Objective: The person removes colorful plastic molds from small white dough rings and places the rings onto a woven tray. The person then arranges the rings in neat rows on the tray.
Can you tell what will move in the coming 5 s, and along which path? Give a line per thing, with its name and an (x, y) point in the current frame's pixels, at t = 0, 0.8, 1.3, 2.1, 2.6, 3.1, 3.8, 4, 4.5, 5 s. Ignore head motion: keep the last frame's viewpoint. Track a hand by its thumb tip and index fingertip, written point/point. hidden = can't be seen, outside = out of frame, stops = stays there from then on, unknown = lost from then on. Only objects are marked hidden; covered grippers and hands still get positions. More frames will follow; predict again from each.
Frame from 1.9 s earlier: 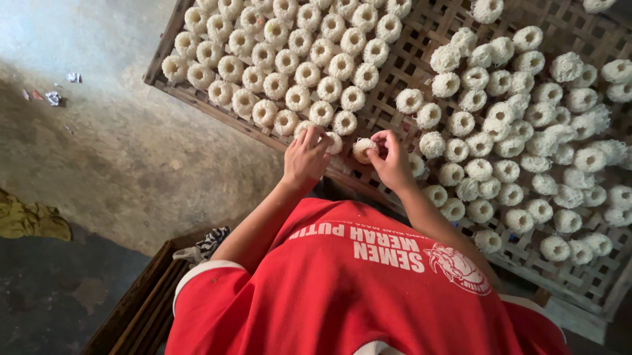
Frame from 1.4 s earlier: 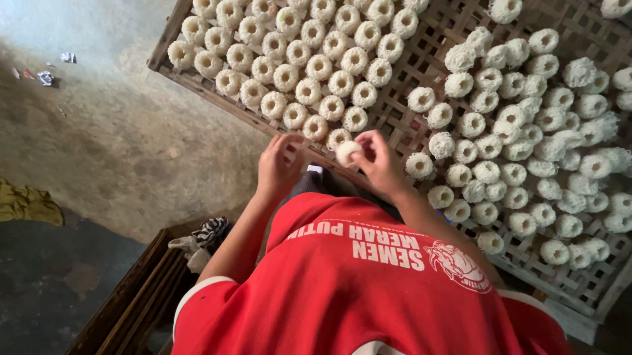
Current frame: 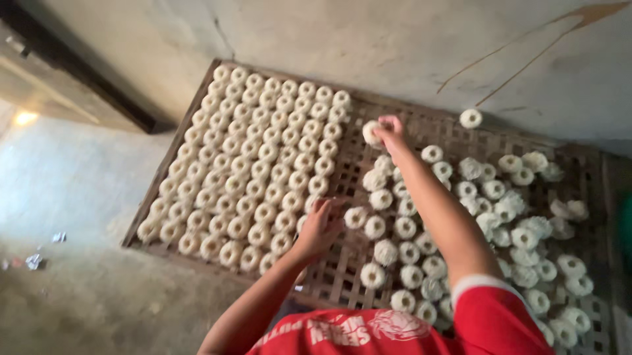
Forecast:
white dough ring: (374, 133) (364, 82) stops
white dough ring: hidden (405, 114) (392, 114) (363, 95) hidden hidden (365, 104) stops
white dough ring: (471, 118) (471, 118) (428, 90) (387, 78) (382, 83) (381, 84) (384, 90) stops
white dough ring: (432, 155) (432, 155) (432, 155) (420, 126) (413, 105) (394, 92) (403, 94) stops
white dough ring: hidden hidden hidden hidden hidden hidden (418, 141) (391, 109) (389, 104) (385, 109)
white dough ring: hidden hidden hidden hidden hidden hidden (448, 131) (414, 115) (406, 106) (406, 111)
left hand: (343, 218)/(342, 199) (390, 145)/(392, 132) (395, 117)/(386, 104) (362, 91)/(357, 81) (385, 77)/(383, 72) (386, 79)/(387, 67) (423, 137)/(409, 128) (396, 110)/(383, 99) (384, 102)/(377, 92) (403, 163)/(398, 147)
right hand: (373, 125)/(378, 115) (452, 76)/(453, 70) (431, 91)/(441, 85) (412, 90)/(419, 79) (418, 95)/(424, 92) (403, 80)/(412, 76) (450, 130)/(455, 123) (421, 111)/(424, 106) (407, 102)/(413, 101) (425, 154)/(430, 148)

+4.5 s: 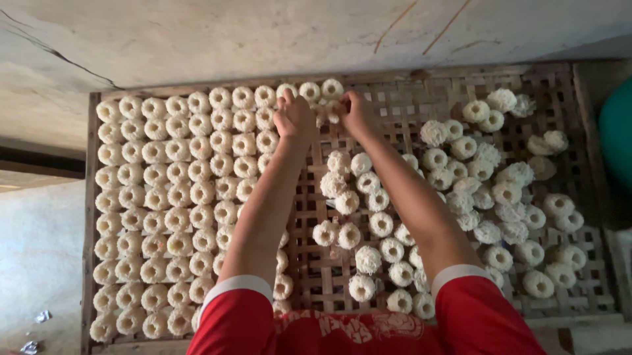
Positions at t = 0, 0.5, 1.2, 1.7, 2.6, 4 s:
white dough ring: (339, 162) (346, 172) (297, 155) (289, 146) (298, 152) (298, 152)
white dough ring: hidden (369, 165) (315, 144) (310, 145) (321, 149) (321, 149)
white dough ring: hidden hidden (328, 189) (328, 189) (307, 178) (299, 173)
left hand: (311, 114)/(301, 105) (350, 177)/(340, 160) (291, 147)/(285, 145) (287, 139)/(281, 134) (308, 182)/(312, 175) (335, 187)/(336, 175)
right hand: (337, 105)/(343, 101) (370, 160)/(373, 152) (319, 137)/(325, 128) (315, 138)/(317, 133) (345, 135)/(351, 130) (374, 160)/(363, 147)

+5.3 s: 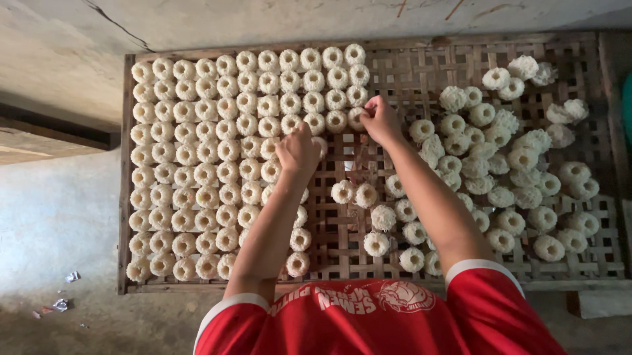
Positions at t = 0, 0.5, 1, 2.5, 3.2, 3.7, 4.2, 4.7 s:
white dough ring: (358, 118) (383, 105) stops
white dough ring: (318, 147) (321, 139) (325, 139) (389, 133) stops
white dough ring: (343, 191) (345, 188) (345, 135) (406, 129) stops
white dough ring: hidden hidden hidden (429, 166) (388, 151) (398, 149) stops
white dough ring: hidden hidden hidden hidden hidden hidden (413, 212) (368, 208)
left hand: (311, 142)/(307, 133) (315, 137)/(314, 131) (315, 148)/(325, 136) (354, 152)/(351, 143) (356, 151)/(350, 146) (403, 183)/(399, 169) (370, 203)/(367, 191) (347, 188)/(346, 176)
right hand: (362, 114)/(369, 107) (347, 190)/(343, 180) (341, 129)/(347, 124) (429, 155)/(427, 138) (380, 143)/(386, 139) (444, 154)/(449, 141) (449, 147)/(457, 135) (440, 170)/(442, 156)

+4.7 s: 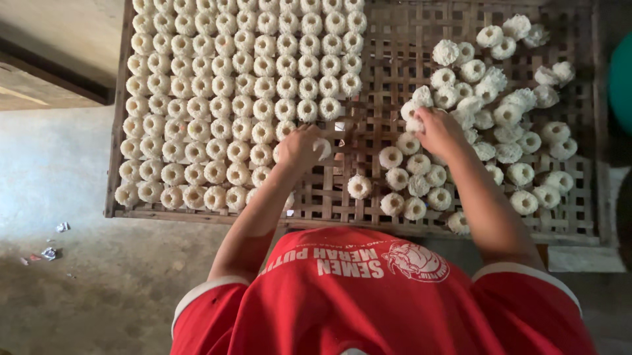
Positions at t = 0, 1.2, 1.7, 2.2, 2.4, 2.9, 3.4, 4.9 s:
white dough ring: (320, 149) (333, 134) (299, 131) stops
white dough ring: (416, 123) (372, 108) (345, 105) stops
white dough ring: (359, 186) (359, 186) (369, 196) (316, 157) (317, 154) (326, 151) hidden (329, 147)
white dough ring: hidden hidden (398, 161) (335, 132) (333, 127) (348, 110) stops
white dough ring: hidden hidden hidden (418, 142) (418, 142) (418, 136) (372, 122) (354, 126)
left hand: (321, 148)/(320, 135) (320, 145)/(324, 131) (364, 198)/(365, 185) (321, 154)/(312, 149) (316, 154)/(312, 145) (325, 156)/(331, 144) (348, 137)/(358, 115) (346, 154)/(333, 142)
right hand: (415, 134)/(418, 119) (383, 107)/(380, 95) (400, 167)/(399, 156) (341, 126)/(347, 123) (340, 123)/(347, 117) (423, 137)/(421, 120) (373, 117)/(378, 110) (364, 144)/(371, 140)

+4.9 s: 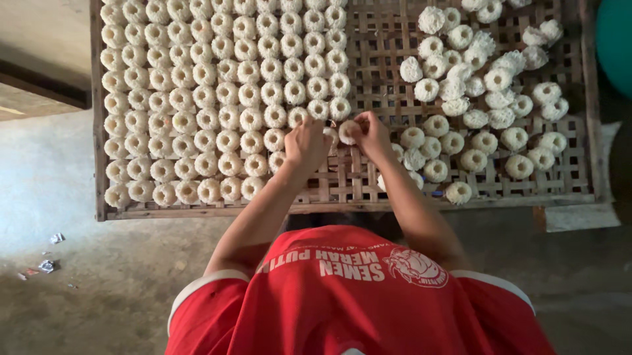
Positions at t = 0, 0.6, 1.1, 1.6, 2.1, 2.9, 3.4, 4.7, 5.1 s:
white dough ring: (329, 138) (321, 135) (299, 142) stops
white dough ring: (350, 132) (344, 131) (323, 140) stops
white dough ring: hidden hidden hidden hidden hidden hidden (394, 98) (315, 175) (309, 162)
white dough ring: hidden hidden hidden hidden hidden hidden (414, 121) (338, 157) (330, 160)
left hand: (332, 137)/(318, 126) (314, 128)/(310, 122) (294, 136)/(287, 129) (293, 118)/(288, 110) (290, 122)/(283, 111) (330, 110)/(334, 99) (398, 101)/(385, 83) (313, 175)/(306, 166) (306, 161)/(298, 147)
right hand: (351, 127)/(358, 121) (347, 129)/(354, 121) (329, 133)/(318, 123) (317, 105)/(319, 103) (327, 107)/(326, 99) (413, 85)/(412, 77) (416, 115)/(424, 102) (337, 156)/(342, 148) (329, 157)/(333, 152)

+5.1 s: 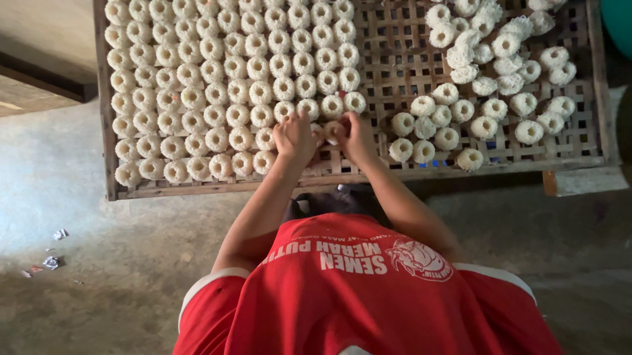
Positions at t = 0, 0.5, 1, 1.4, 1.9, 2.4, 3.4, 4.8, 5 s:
white dough ring: (401, 150) (401, 150) (358, 167) (307, 167) (316, 163) (321, 168) (321, 168) hidden hidden
white dough ring: (403, 124) (401, 124) (380, 127) (329, 164) (341, 162) stops
white dough ring: hidden hidden hidden (424, 113) (424, 113) (426, 110) (364, 140) stops
white dough ring: (424, 152) (424, 152) (424, 152) (424, 152) (424, 152) (437, 153) (375, 170) (364, 158) (364, 158)
white dough ring: hidden hidden hidden (428, 136) (428, 136) (428, 136) (428, 136) (431, 144) (416, 154)
left hand: (313, 132)/(304, 118) (394, 155)/(383, 137) (365, 171)/(353, 155) (307, 166)/(301, 156) (317, 156)/(308, 146) (415, 173)/(428, 160) (370, 176)/(368, 157) (352, 149)/(353, 143) (345, 152)/(346, 145)
right hand: (336, 126)/(340, 121) (405, 119)/(392, 106) (384, 131)/(386, 118) (331, 159)/(334, 151) (353, 144)/(360, 136) (424, 112)/(431, 101) (362, 137)/(369, 130) (442, 146)/(436, 132) (416, 160)/(421, 149)

